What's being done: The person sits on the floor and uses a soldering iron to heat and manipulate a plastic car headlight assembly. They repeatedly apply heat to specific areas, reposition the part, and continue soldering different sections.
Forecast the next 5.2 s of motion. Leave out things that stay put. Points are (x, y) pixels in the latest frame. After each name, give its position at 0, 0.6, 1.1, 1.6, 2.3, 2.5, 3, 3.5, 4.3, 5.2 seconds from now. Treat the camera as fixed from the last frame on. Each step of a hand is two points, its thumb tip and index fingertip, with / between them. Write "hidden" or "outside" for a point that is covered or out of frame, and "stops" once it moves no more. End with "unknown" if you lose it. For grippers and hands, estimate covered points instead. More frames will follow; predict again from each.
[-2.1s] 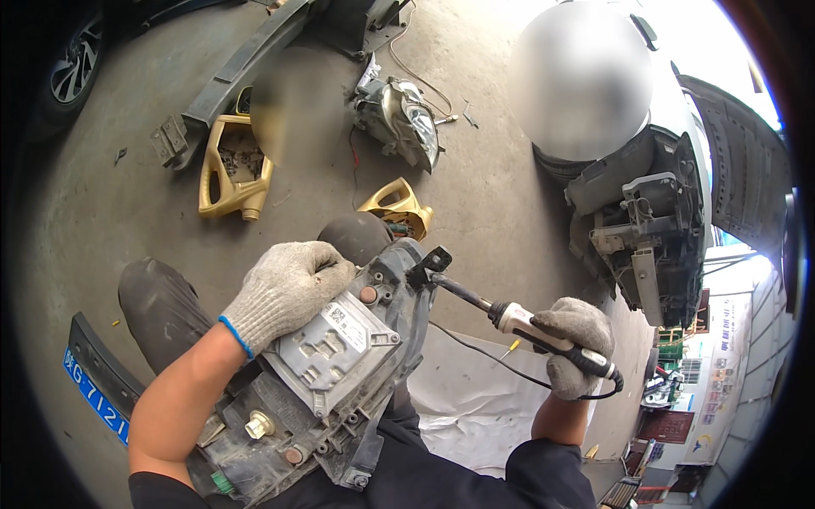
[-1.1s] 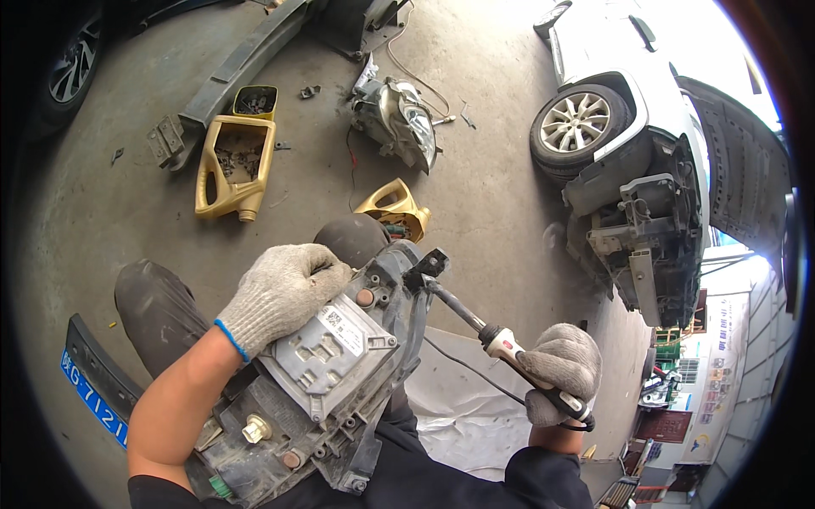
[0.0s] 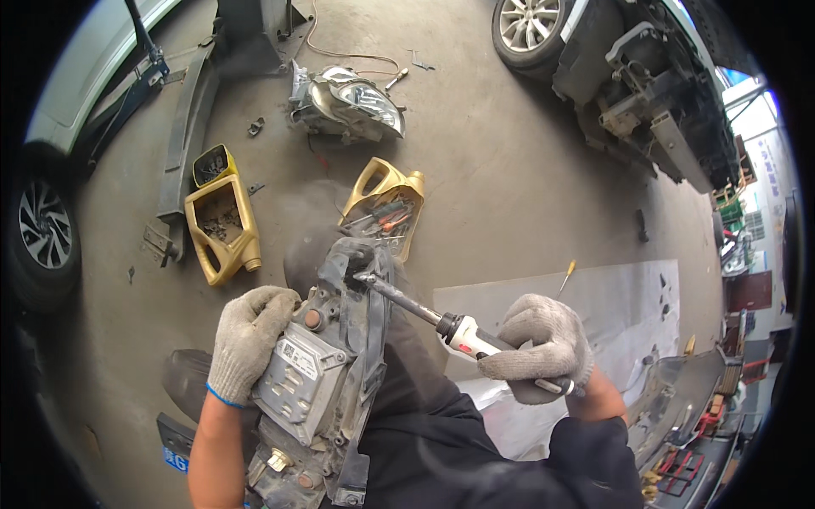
dark gray plastic headlight assembly: (325, 388) (293, 380) (306, 388) (275, 387) (332, 381) (337, 392) (323, 374) (314, 391) stops
black and white soldering iron: (466, 336) (470, 323) (445, 204) (348, 195) (386, 205) (452, 190) (479, 262) (453, 272) (474, 257) (450, 257)
thin black plastic welding rod: hidden hidden hidden hidden (296, 301) (306, 326) (307, 302) (306, 297) (310, 289) (305, 286)
left hand: (287, 301)/(295, 304) (267, 296)/(276, 304) (290, 317)/(299, 328) (247, 305)/(256, 294) (275, 319)/(281, 289) (286, 340)/(290, 309) (280, 325)/(287, 303) (277, 318)/(283, 300) (282, 317)/(285, 290) (275, 308)/(281, 284)
right hand: (503, 369)/(483, 368) (510, 357)/(499, 348) (427, 270)/(451, 215) (332, 259)/(340, 206) (385, 275)/(396, 218) (488, 255)/(478, 195) (551, 251)/(502, 235) (528, 248)/(472, 245) (542, 261)/(495, 239) (520, 220)/(471, 229)

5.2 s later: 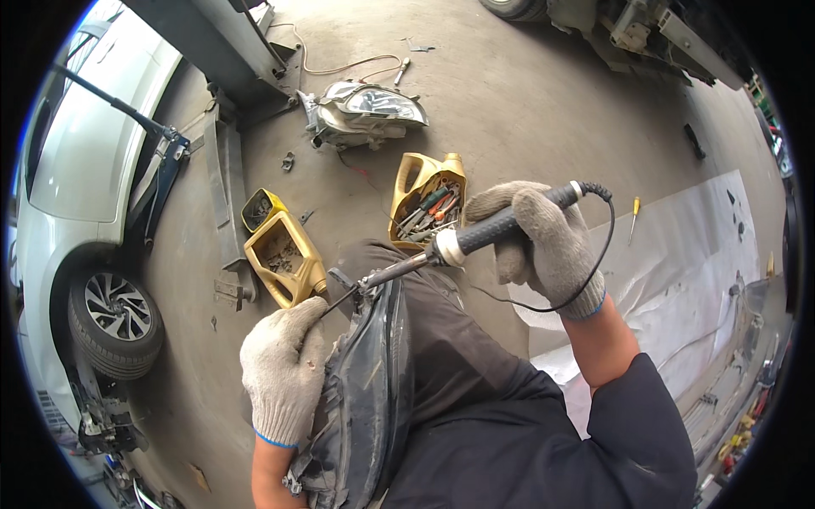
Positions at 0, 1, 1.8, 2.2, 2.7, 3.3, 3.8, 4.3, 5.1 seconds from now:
dark gray plastic headlight assembly: (363, 394) (363, 395) (360, 405) (360, 414) (361, 421) stops
black and white soldering iron: (456, 244) (444, 250) (428, 243) (433, 240) (431, 242) (446, 237) (436, 233) (433, 234) (438, 230)
left hand: (315, 328)/(316, 307) (313, 327)/(317, 306) (322, 324)/(322, 303) (328, 324)/(326, 302) (332, 320)/(329, 302) (339, 317)/(336, 301) (340, 315)/(336, 303) (341, 313)/(336, 302) (337, 309)/(333, 294)
right hand: (516, 184)/(474, 208) (487, 204)/(459, 214) (468, 183)/(446, 210) (472, 170)/(454, 200) (466, 178)/(451, 197) (482, 165)/(465, 190) (469, 157)/(455, 185) (463, 158)/(452, 182) (471, 149)/(459, 181)

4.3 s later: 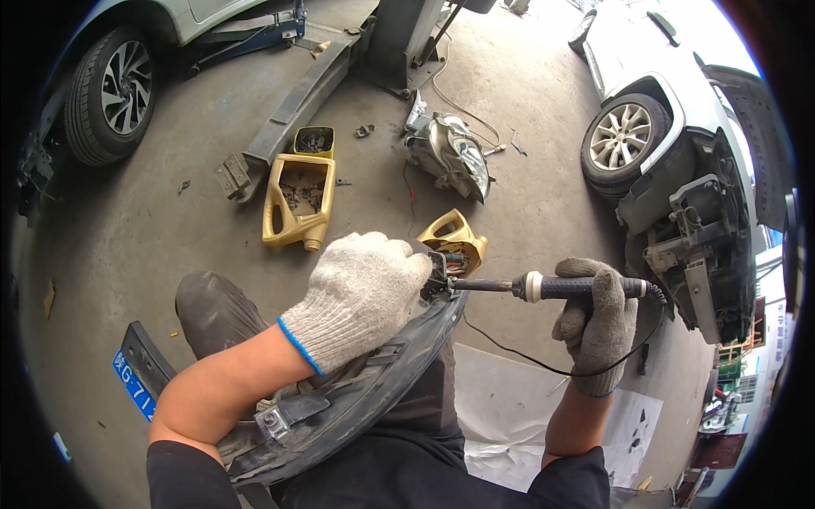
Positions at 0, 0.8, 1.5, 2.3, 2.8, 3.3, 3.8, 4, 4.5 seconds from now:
left hand: (409, 286)/(409, 275) (412, 282)/(416, 268) (410, 276)/(417, 261) stops

